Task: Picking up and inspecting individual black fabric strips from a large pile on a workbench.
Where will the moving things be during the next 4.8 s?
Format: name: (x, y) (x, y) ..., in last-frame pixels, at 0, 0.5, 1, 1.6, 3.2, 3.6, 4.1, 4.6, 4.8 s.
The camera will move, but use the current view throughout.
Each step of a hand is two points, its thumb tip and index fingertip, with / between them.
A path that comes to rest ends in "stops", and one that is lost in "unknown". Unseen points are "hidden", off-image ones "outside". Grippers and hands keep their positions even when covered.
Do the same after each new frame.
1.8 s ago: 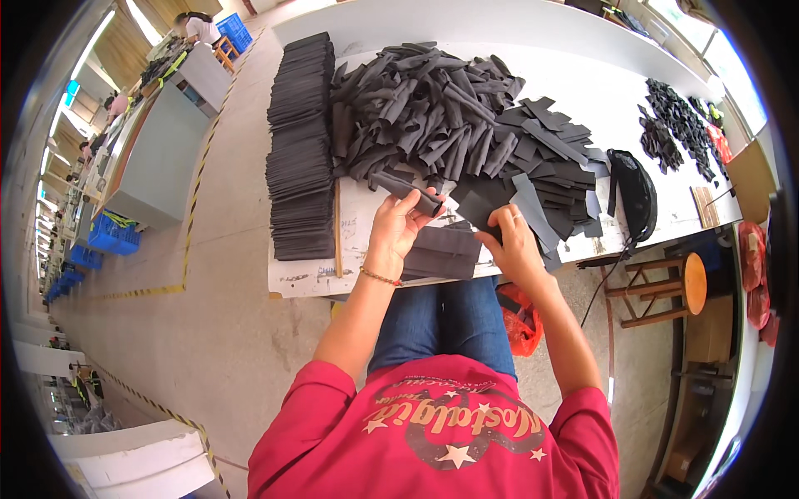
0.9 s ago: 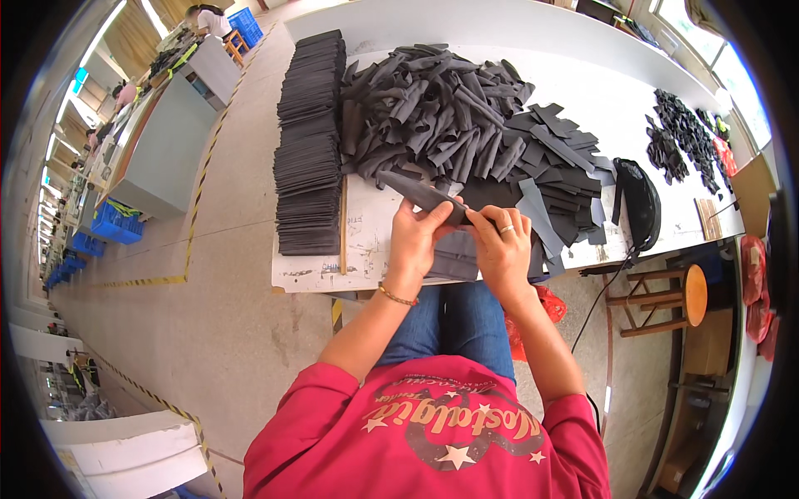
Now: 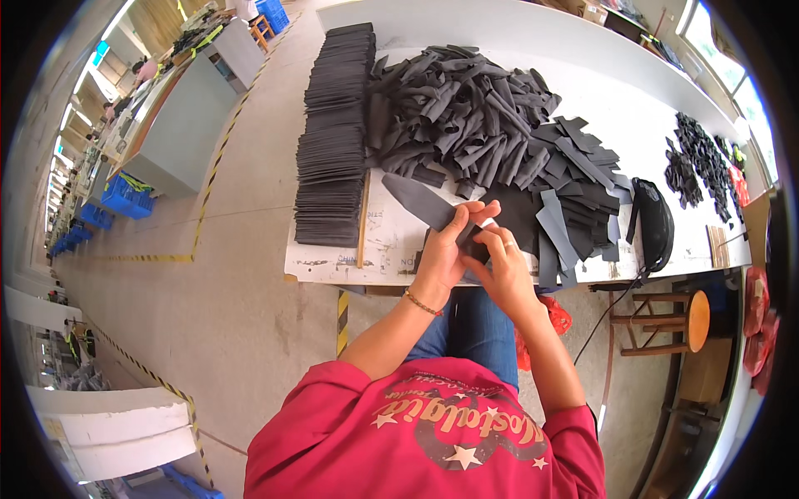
dark gray fabric sleeve: (433, 211) (437, 210) (436, 213) (434, 213) (460, 251) stops
dark gray fabric sleeve: hidden hidden hidden hidden hidden (438, 95) (409, 161) (424, 186) (428, 186)
flat black insert strip: hidden hidden hidden hidden (549, 226) (547, 228) (506, 217) (483, 239) (481, 235)
left hand: (459, 206)/(479, 206) (451, 198)/(471, 195) (451, 203)/(472, 200) (442, 199)/(464, 190) (431, 95)/(427, 93) (437, 109)/(427, 106) (403, 159)/(415, 161) (430, 185)/(439, 179) (438, 187)/(445, 186)
right hand: (474, 257)/(482, 243) (484, 246)/(487, 242) (478, 243)/(479, 239) (488, 232)/(487, 232) (547, 243)/(556, 236) (549, 244)/(553, 239) (505, 238)/(518, 231) (484, 254)/(488, 232) (489, 250)/(490, 234)

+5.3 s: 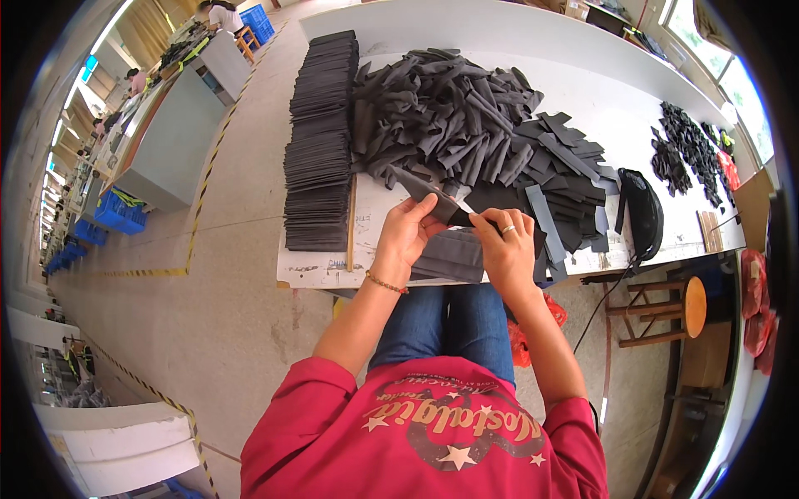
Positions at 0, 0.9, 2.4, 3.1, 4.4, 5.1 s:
dark gray fabric sleeve: (424, 195) (406, 208) (412, 213) (388, 200) (402, 203) (348, 201)
flat black insert strip: (467, 220) (457, 240) hidden hidden hidden hidden
left hand: (433, 196)/(439, 194) (429, 203)/(449, 200) (425, 201)/(446, 193) (396, 184)/(419, 174) (414, 189)/(436, 181) (355, 181)/(371, 167)
right hand: (479, 232)/(476, 214) (453, 260)/(463, 239) (449, 241)/(456, 236) (469, 213)/(464, 211) (452, 225)/(452, 212) (504, 223)/(502, 224)

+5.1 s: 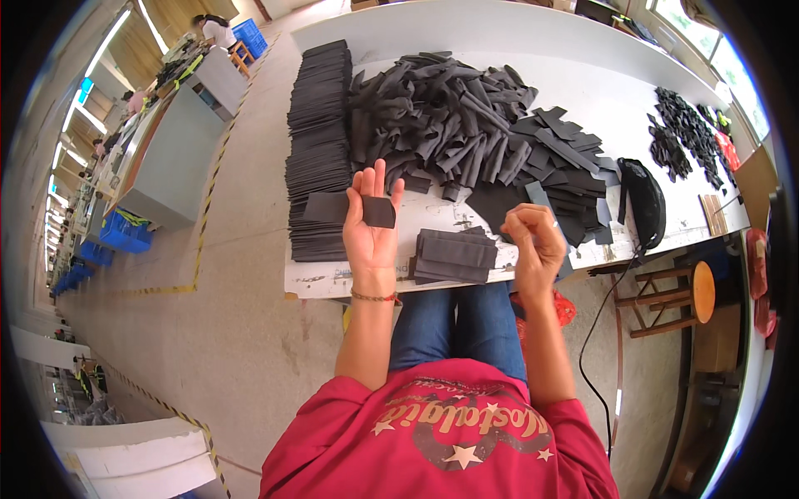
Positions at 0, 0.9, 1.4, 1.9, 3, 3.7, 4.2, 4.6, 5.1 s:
dark gray fabric sleeve: (350, 210) (383, 205) (417, 223) (451, 237) (452, 239) stops
left hand: (356, 189)/(370, 175) (385, 189)/(405, 176) (372, 204)/(382, 194) (418, 216)/(414, 212) (455, 277)/(457, 257) (450, 292)/(456, 274) (452, 245)/(443, 220) (456, 248)/(445, 221) (464, 184)/(460, 174)
right hand: (505, 221)/(503, 222) (478, 202)/(467, 210) (457, 231)/(465, 229) (488, 231)/(491, 235) (480, 228)/(483, 224) (461, 251)/(448, 230) (457, 253)/(453, 225) (448, 253)/(462, 221) (547, 223)/(559, 217)

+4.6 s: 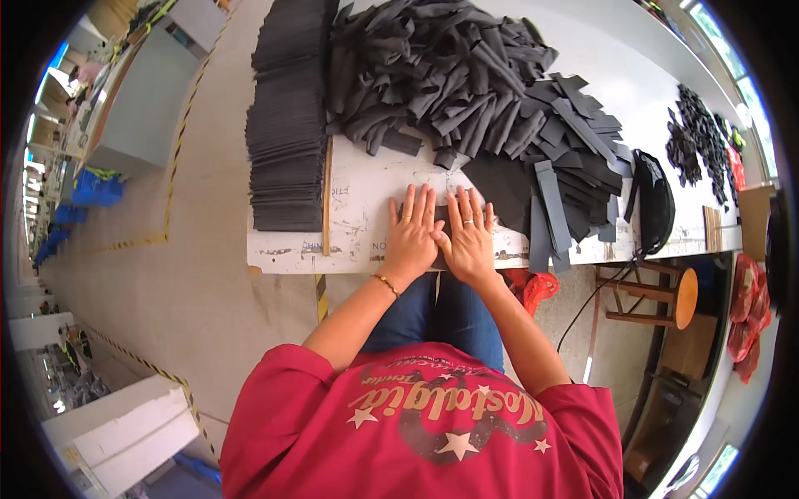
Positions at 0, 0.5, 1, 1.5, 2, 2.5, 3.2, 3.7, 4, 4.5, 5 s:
dark gray fabric sleeve: hidden hidden (470, 117) (413, 153) (392, 168) (407, 182) (386, 183) (406, 198) stops
flat black insert strip: hidden hidden (535, 210) (481, 224) (471, 223) (465, 208) (445, 228) hidden hidden hidden hidden
left hand: (441, 225)/(431, 193) (460, 156)/(456, 142) (472, 134)/(464, 136) (419, 160)/(418, 151) (402, 161)/(413, 161) (425, 179)/(433, 174) (422, 186)/(445, 186) (417, 181)/(444, 175) (412, 186)/(441, 178) (408, 189)/(436, 177) (401, 188)/(431, 170)
right hand: (432, 232)/(451, 196) (547, 208)/(561, 204) (545, 215)/(551, 211) (481, 245)/(501, 229) (475, 243)/(483, 210) (481, 226)/(481, 207) (450, 238)/(456, 224) (460, 242)/(465, 232) (459, 232)/(460, 228) (452, 233)/(455, 228) (458, 215)/(458, 220)

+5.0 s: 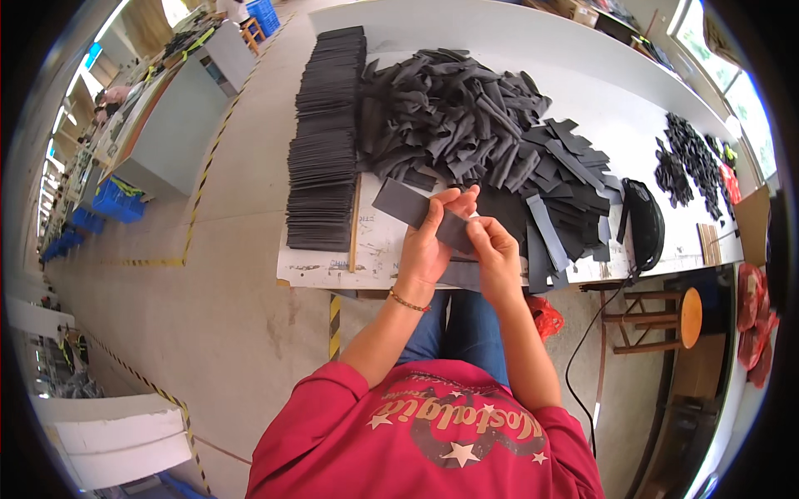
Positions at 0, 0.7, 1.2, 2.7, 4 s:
dark gray fabric sleeve: (426, 216) (448, 263) (452, 265) (452, 265) hidden
dark gray fabric sleeve: hidden hidden hidden (433, 199) (417, 212)
flat black insert strip: hidden hidden (547, 241) (475, 229) (464, 247)
left hand: (427, 201)/(450, 190) (403, 241)/(403, 234) (498, 160)/(495, 159) (444, 192)/(448, 192) (450, 211)/(467, 207)
right hand: (471, 228)/(471, 233) (476, 267)/(484, 265) (543, 238)/(552, 234) (486, 244)/(489, 227) (460, 261)/(468, 245)

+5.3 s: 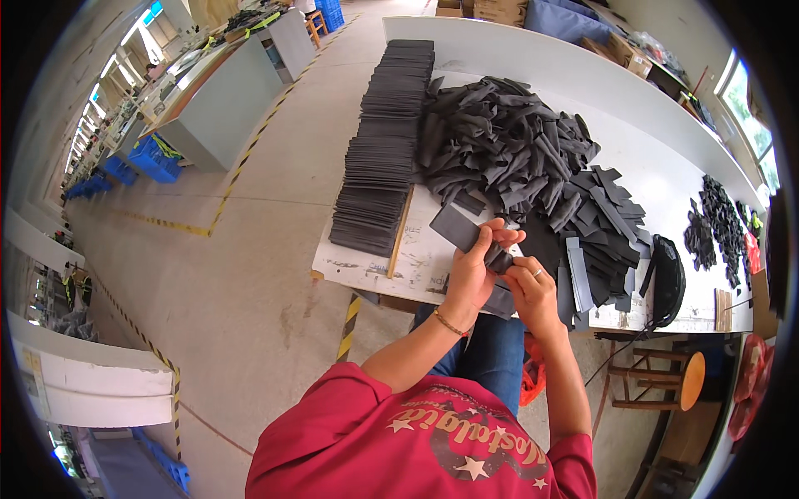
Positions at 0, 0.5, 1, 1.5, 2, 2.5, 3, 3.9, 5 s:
dark gray fabric sleeve: (471, 238) (470, 238) (464, 231) (473, 239) (484, 288) (495, 292) (495, 292) (495, 292) hidden
dark gray fabric sleeve: hidden hidden hidden hidden hidden hidden (561, 211) (493, 221) (474, 236)
flat black insert strip: hidden hidden hidden hidden hidden (580, 270) (572, 269) (529, 264) (514, 280)
left hand: (483, 226)/(501, 222) (485, 229)/(503, 223) (468, 215)/(487, 206) (478, 224)/(497, 217) (462, 258)/(460, 258) (544, 213)/(544, 210) (558, 214)/(554, 213) (496, 223)/(503, 218) (504, 242)/(523, 245)
right hand: (507, 276)/(511, 272) (507, 275)/(511, 271) (503, 261)/(509, 263) (512, 263)/(511, 262) (510, 295)/(519, 291) (568, 282)/(577, 283) (570, 284)/(574, 282) (537, 282)/(543, 265) (508, 294)/(519, 280)

